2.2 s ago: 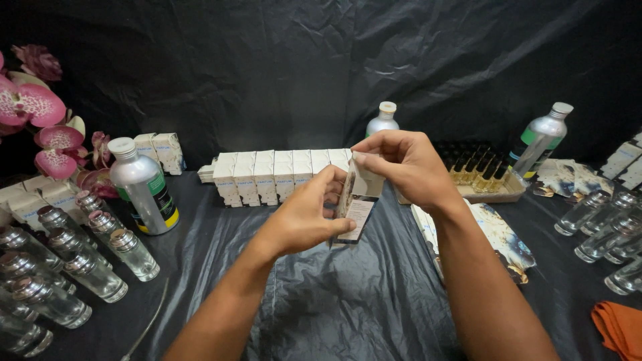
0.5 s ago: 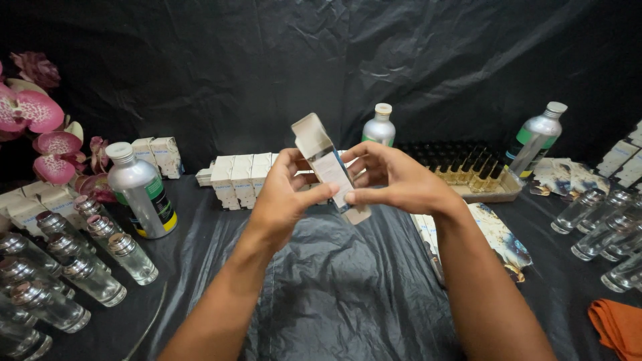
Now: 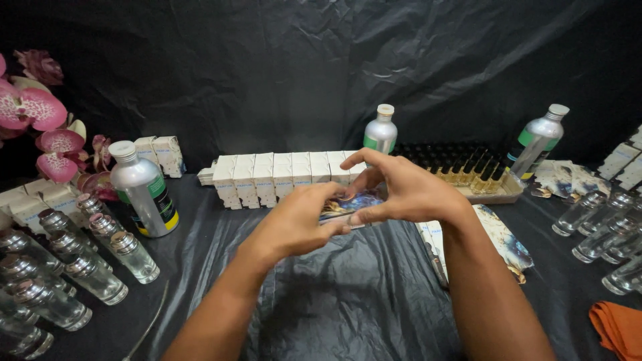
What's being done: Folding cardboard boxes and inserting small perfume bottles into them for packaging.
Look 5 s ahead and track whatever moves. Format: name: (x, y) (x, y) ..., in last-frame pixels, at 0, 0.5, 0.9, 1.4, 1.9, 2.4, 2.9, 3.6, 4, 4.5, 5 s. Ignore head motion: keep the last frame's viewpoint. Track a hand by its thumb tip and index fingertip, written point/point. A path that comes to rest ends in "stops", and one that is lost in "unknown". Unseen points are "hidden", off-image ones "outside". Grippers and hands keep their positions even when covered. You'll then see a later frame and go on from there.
marble-print perfume box: (346, 207) (354, 200) (357, 210) (357, 212) (358, 212) (358, 212) (358, 212) (357, 205) (349, 187) (352, 198) (347, 195)
left hand: (350, 226)/(346, 196) (361, 228)/(350, 192) (372, 222)/(359, 192) (367, 227)/(355, 196) (367, 228)/(357, 195) (369, 228)/(356, 196) (369, 228)/(357, 195) (364, 231)/(360, 187) (359, 206)/(330, 142) (363, 205)/(358, 167) (353, 197)/(335, 158)
right hand: (352, 226)/(341, 173) (359, 151)/(355, 150) (354, 164)/(349, 157) (354, 169)/(349, 159) (352, 167)/(348, 158) (352, 166)/(348, 158) (356, 168)/(350, 159) (367, 160)/(360, 145) (368, 155)/(359, 144) (378, 136)/(374, 120) (356, 161)/(351, 153)

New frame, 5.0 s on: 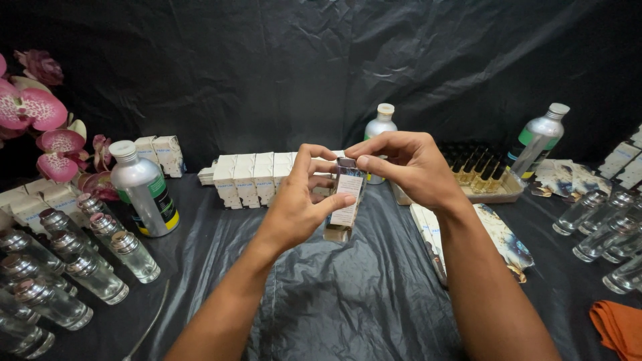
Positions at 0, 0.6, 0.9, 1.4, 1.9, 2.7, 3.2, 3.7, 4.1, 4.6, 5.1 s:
marble-print perfume box: (346, 196) (342, 187) (347, 187) (387, 208) (420, 213) (377, 215) (324, 220) (319, 224) stops
small black-capped perfume bottle: hidden hidden hidden hidden (486, 179) (453, 148) (331, 189) (321, 207) hidden hidden hidden
left hand: (352, 198)/(334, 158) (347, 181)/(323, 156) (345, 186)/(314, 154) (393, 224)/(383, 196) (425, 224)/(418, 199) (385, 227)/(373, 204) (331, 227)/(318, 209) (327, 231)/(316, 209) (327, 230)/(316, 207) (325, 225)/(303, 189) (324, 223)/(316, 203)
right hand: (355, 162)/(350, 154) (354, 205)/(349, 147) (376, 198)/(367, 146) (382, 192)/(379, 139) (491, 173)/(485, 165) (466, 142)/(465, 134) (346, 181)/(340, 171) (324, 208)/(316, 195) (324, 217)/(321, 203) (323, 191)/(332, 185) (327, 218)/(322, 207)

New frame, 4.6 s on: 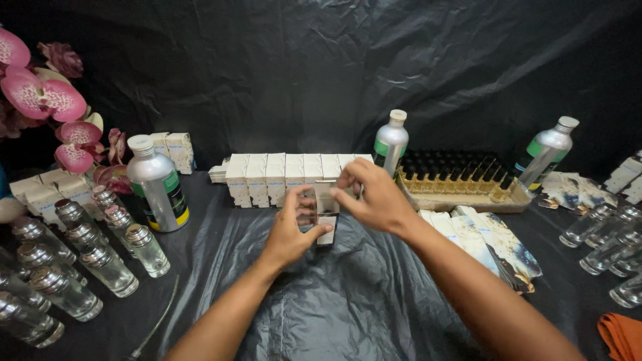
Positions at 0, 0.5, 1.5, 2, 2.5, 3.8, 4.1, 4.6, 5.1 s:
marble-print perfume box: (325, 219) (324, 220) (322, 220) (329, 218) (299, 203) (234, 197) stops
left hand: (332, 225)/(311, 189) (332, 224)/(324, 203) (328, 218)/(317, 206) (335, 233)/(327, 198) (310, 221)/(288, 184) (247, 210)/(224, 185) (252, 209)/(235, 175) (264, 197)/(257, 179) (417, 222)/(417, 214)
right hand: (333, 191)/(342, 186) (335, 219)/(330, 207) (325, 216)/(327, 207) (321, 220)/(334, 203) (302, 209)/(305, 194) (269, 194)/(249, 169) (268, 196)/(250, 170) (277, 186)/(260, 167) (434, 221)/(444, 204)

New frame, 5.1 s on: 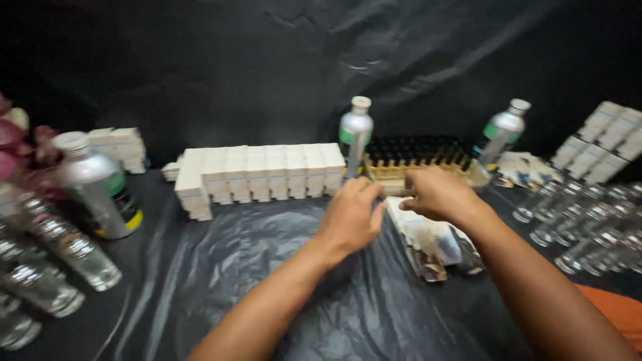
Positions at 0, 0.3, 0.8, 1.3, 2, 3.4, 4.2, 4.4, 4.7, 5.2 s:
marble-print perfume box: (426, 241) (434, 239) (440, 239) (428, 203) (303, 187) (295, 166) (296, 165) (292, 165) (284, 171) (296, 177)
left hand: (384, 208)/(383, 199) (421, 229)/(421, 224) (416, 237)/(415, 229) (445, 210)/(407, 192) (316, 188)/(307, 156) (291, 170)/(287, 162) (286, 164)/(278, 153) (289, 170)/(280, 165) (271, 168)/(265, 158) (309, 200)/(290, 163)
right hand: (401, 205)/(409, 188) (416, 219)/(442, 201) (425, 226)/(440, 205) (428, 183)/(424, 179) (313, 176)/(322, 136) (305, 151)/(324, 157) (316, 139)/(325, 148) (301, 149)/(318, 156) (311, 164)/(314, 128) (305, 181)/(308, 150)

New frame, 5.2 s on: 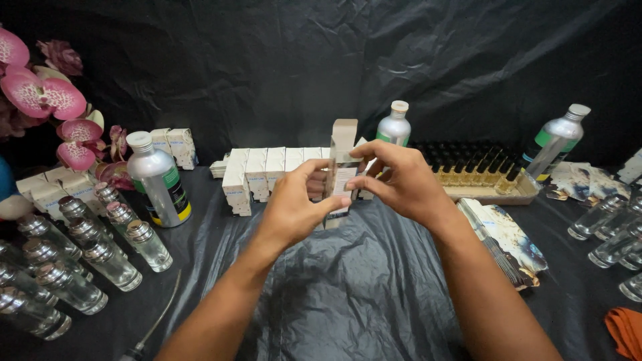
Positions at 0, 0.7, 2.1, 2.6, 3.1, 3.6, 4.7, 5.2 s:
marble-print perfume box: (342, 178) (358, 201) (359, 208) (359, 208) (360, 208) (358, 203) (350, 203) (358, 214)
left hand: (351, 202)/(334, 165) (358, 225)/(350, 190) (364, 224)/(356, 193) (364, 224)/(356, 192) (365, 224)/(355, 192) (362, 222)/(354, 193) (351, 225)/(346, 192) (365, 228)/(356, 192)
right hand: (348, 184)/(353, 153) (363, 153)/(362, 148) (367, 165)/(356, 156) (364, 165)/(355, 155) (361, 166)/(353, 154) (364, 161)/(356, 146) (380, 142)/(367, 146) (359, 170)/(354, 166)

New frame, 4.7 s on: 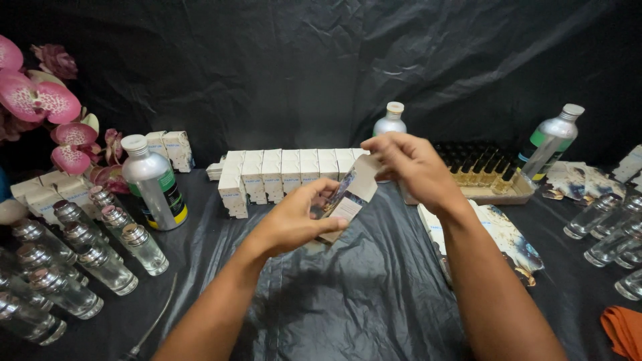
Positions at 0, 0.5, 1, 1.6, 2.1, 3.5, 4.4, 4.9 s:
marble-print perfume box: (346, 203) (354, 214) (354, 215) (355, 214) (355, 215) (354, 214) (347, 196) (346, 205)
left hand: (348, 225)/(342, 192) (362, 227)/(353, 192) (362, 227)/(352, 198) (362, 227)/(353, 200) (363, 227)/(353, 199) (361, 227)/(353, 198) (354, 203)/(335, 155) (357, 205)/(345, 175)
right hand: (376, 142)/(363, 146) (355, 170)/(350, 166) (357, 170)/(351, 166) (358, 169)/(350, 165) (360, 172)/(351, 166) (363, 175)/(354, 157) (367, 173)/(356, 167) (361, 156)/(353, 148)

